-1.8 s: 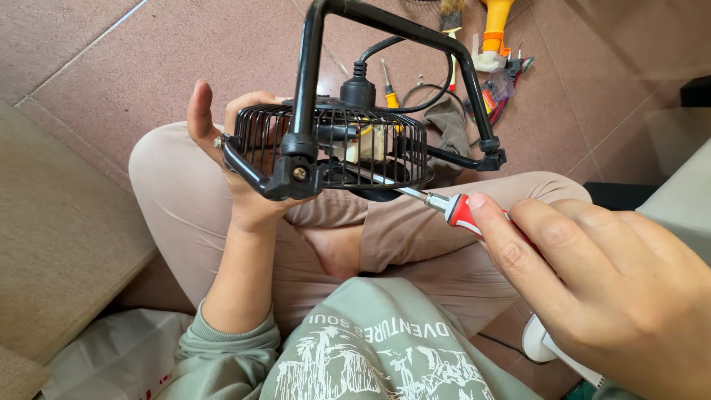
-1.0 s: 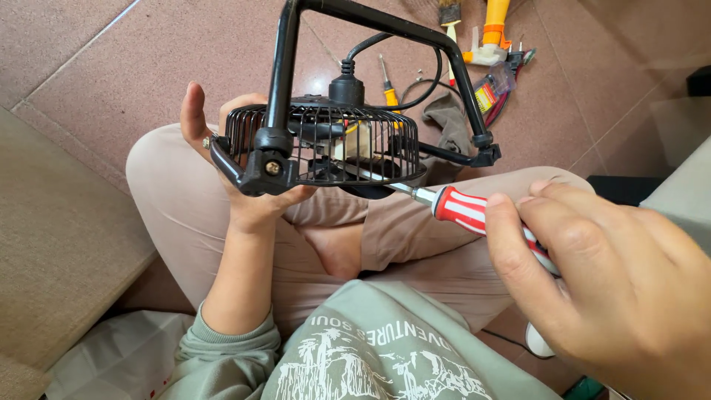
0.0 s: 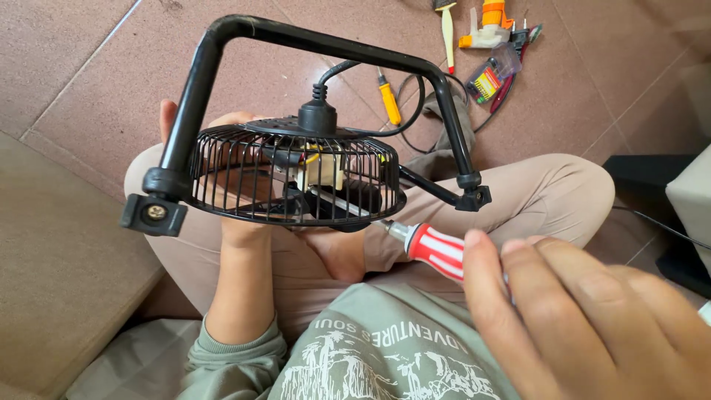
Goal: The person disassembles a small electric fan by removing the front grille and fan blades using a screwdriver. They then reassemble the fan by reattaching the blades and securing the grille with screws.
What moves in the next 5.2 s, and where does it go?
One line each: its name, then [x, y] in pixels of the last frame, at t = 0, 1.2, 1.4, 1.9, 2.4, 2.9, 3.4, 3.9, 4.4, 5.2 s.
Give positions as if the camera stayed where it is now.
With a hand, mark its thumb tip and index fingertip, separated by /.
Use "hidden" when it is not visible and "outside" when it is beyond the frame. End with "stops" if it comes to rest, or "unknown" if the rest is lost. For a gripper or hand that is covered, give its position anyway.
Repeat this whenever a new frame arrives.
small black electric fan: [298, 169] [304, 173] [280, 177] [285, 183] [316, 180] [313, 185] [304, 189] [291, 189] [296, 194] [286, 201]
screwdriver with American flag handle: [422, 242] [423, 239] [418, 239] [422, 243] [424, 241] [431, 251] [430, 251] [428, 244] [427, 253] [428, 261]
left hand: [255, 161]/[169, 113] [280, 190]/[178, 120] [234, 179]/[171, 120] [237, 168]/[180, 117] [273, 172]/[175, 131] [259, 185]/[180, 128] [226, 176]/[163, 116] [212, 171]/[156, 120] [196, 183]/[189, 129] [146, 157]/[230, 129]
right hand: [501, 277]/[490, 244] [462, 280]/[480, 221] [499, 286]/[485, 247] [478, 294]/[477, 244] [501, 291]/[480, 255] [483, 302]/[491, 250] [488, 300]/[493, 252] [496, 285]/[490, 254] [486, 314]/[487, 256] [489, 314]/[495, 273]

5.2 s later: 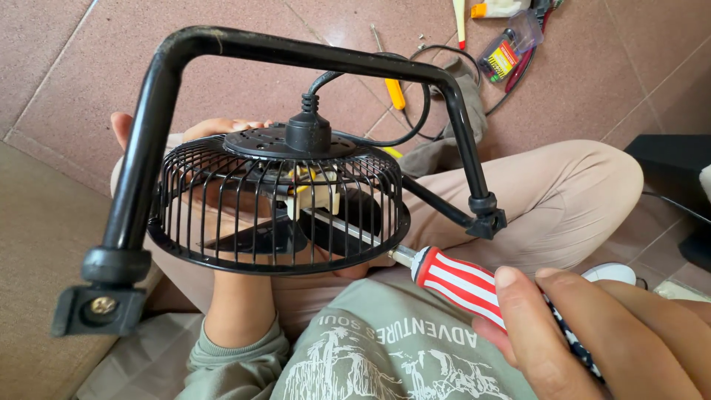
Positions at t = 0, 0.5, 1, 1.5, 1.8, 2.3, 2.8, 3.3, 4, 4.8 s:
small black electric fan: [280, 198] [281, 206] [314, 169] [361, 165] [363, 154] [373, 161] [307, 139] [297, 133] [284, 118] [280, 117]
screwdriver with American flag handle: [431, 269] [432, 275] [437, 222] [464, 236] [512, 181] [418, 128] [391, 89] [377, 87] [376, 79] [415, 117]
left hand: [125, 159]/[212, 124] [169, 190]/[170, 142] [260, 205]/[140, 113] [349, 177]/[332, 129] [347, 150]/[326, 118] [361, 177]/[340, 127] [318, 182]/[265, 119] [304, 183]/[250, 104] [275, 160]/[211, 93] [240, 128]/[233, 92]
right hand: [498, 327]/[505, 287] [502, 338]/[512, 281] [506, 274]/[503, 221] [509, 265]/[530, 235] [520, 221]/[540, 196] [434, 160]/[442, 137] [417, 128]/[414, 113] [400, 119]/[396, 104] [399, 116]/[392, 102] [437, 153]/[444, 137]

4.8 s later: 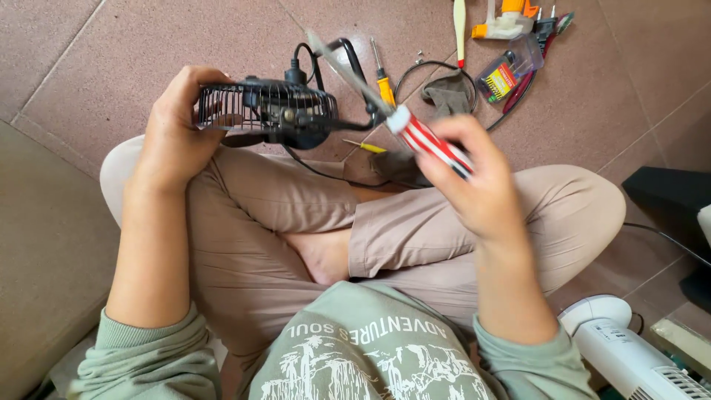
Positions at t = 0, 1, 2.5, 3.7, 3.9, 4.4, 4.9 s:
small black electric fan: [270, 111] [269, 114] [271, 122] [268, 115] [267, 119] [265, 121] [265, 125]
screwdriver with American flag handle: [400, 121] [351, 167] [353, 163] [347, 161] stops
left hand: [230, 119]/[224, 81] [241, 108]/[237, 87] [243, 115]/[237, 93] [239, 125]/[233, 91] stops
right hand: [419, 159]/[427, 143] [376, 194]/[383, 173] [380, 190]/[386, 162] [371, 191]/[379, 161] [375, 188]/[382, 159] [370, 189]/[378, 159] [369, 192]/[377, 161]

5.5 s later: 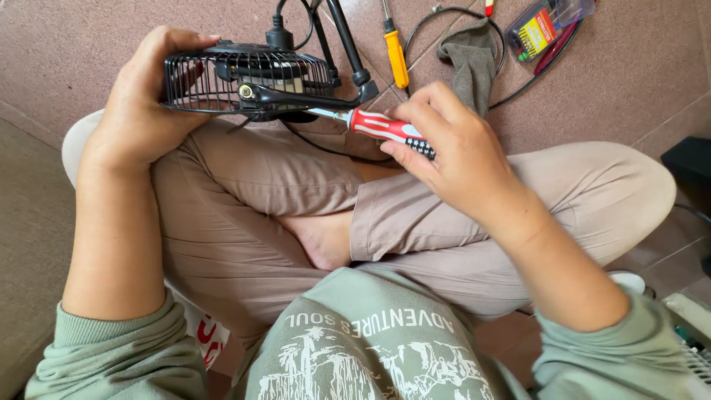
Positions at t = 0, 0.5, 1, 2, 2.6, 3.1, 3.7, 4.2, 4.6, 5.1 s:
small black electric fan: [250, 80] [250, 86] [245, 88] [250, 107] [244, 93] [251, 102] [252, 103] [251, 105] [252, 106] [244, 96]
screwdriver with American flag handle: [355, 120] [358, 115] [365, 101] [372, 126] [365, 107] [373, 126] [373, 122] [371, 124] [372, 133] [368, 102]
left hand: [224, 105]/[202, 47] [230, 104]/[205, 38] [222, 98]/[198, 50] [229, 109]/[205, 62] [222, 106]/[194, 54] [232, 106]/[204, 54] [234, 105]/[205, 58] [231, 107]/[204, 60] [231, 109]/[207, 59] [223, 105]/[195, 58]
right hand: [386, 149]/[396, 115] [397, 145]/[401, 108] [399, 129]/[399, 94] [407, 156]/[401, 119] [403, 134]/[396, 95] [396, 137]/[398, 115] [405, 148]/[402, 111] [404, 143]/[408, 115] [394, 133]/[392, 125] [405, 123]/[403, 91]

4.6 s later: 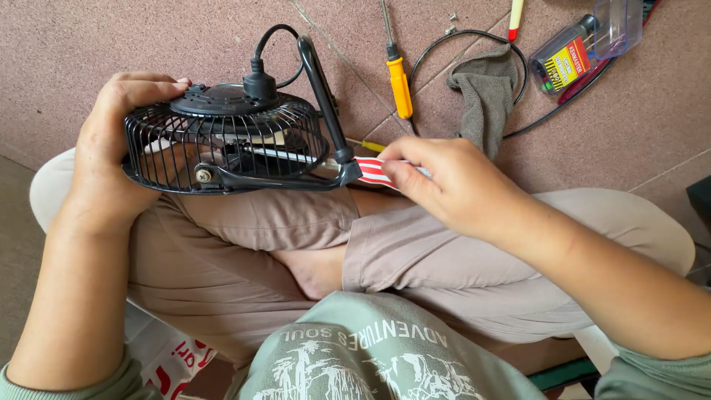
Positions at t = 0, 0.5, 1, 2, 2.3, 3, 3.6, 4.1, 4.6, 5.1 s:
small black electric fan: [228, 137] [220, 124] [218, 128] [213, 129] [217, 127] [218, 127] [217, 132] [213, 132] [216, 132] [221, 137]
screwdriver with American flag handle: [360, 170] [359, 145] [368, 152] [359, 162] [369, 143] [362, 155] [365, 152] [364, 158] [364, 157] [358, 159]
left hand: [205, 140]/[172, 92] [197, 134]/[159, 88] [200, 133]/[160, 89] [205, 136]/[158, 89] [199, 146]/[158, 86] [170, 113]/[160, 82] [180, 124]/[160, 87] [176, 118]/[156, 87] [173, 122]/[157, 90] [168, 140]/[163, 92]
right hand: [385, 172]/[384, 161] [394, 169]/[393, 134] [399, 184]/[404, 151] [381, 199]/[395, 150] [400, 173]/[399, 140] [392, 171]/[402, 141] [396, 187]/[412, 144] [391, 199]/[405, 157] [388, 199]/[405, 148] [384, 190]/[395, 151]

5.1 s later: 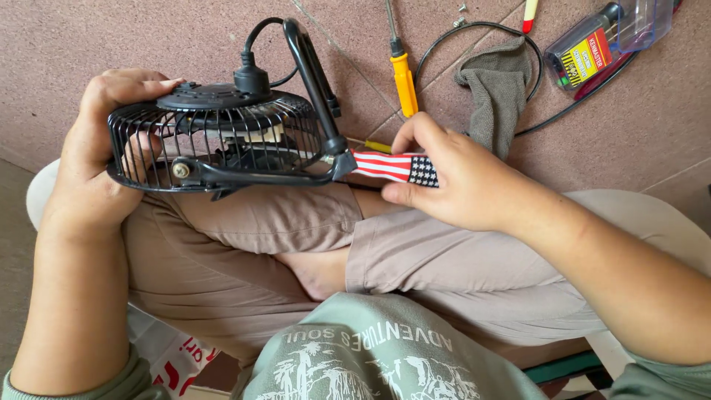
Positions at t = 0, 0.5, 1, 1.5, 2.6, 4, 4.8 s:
small black electric fan: [217, 138] [235, 137] [168, 107] [206, 126] [225, 180] [240, 112] [213, 138]
screwdriver with American flag handle: [358, 163] [399, 167] [397, 74] [346, 87] [170, 99] hidden hidden
left hand: [160, 143]/[155, 92] [178, 124]/[177, 97] [94, 134]/[71, 111] [147, 166]/[157, 125] [170, 230]/[170, 158] [121, 168]/[219, 133] [131, 172]/[215, 132]
right hand: [387, 191]/[398, 151] [458, 186]/[461, 163] [440, 123]/[452, 89] [369, 72]/[375, 42] [370, 211]/[356, 203] [288, 238]/[336, 210] [243, 233]/[250, 241]

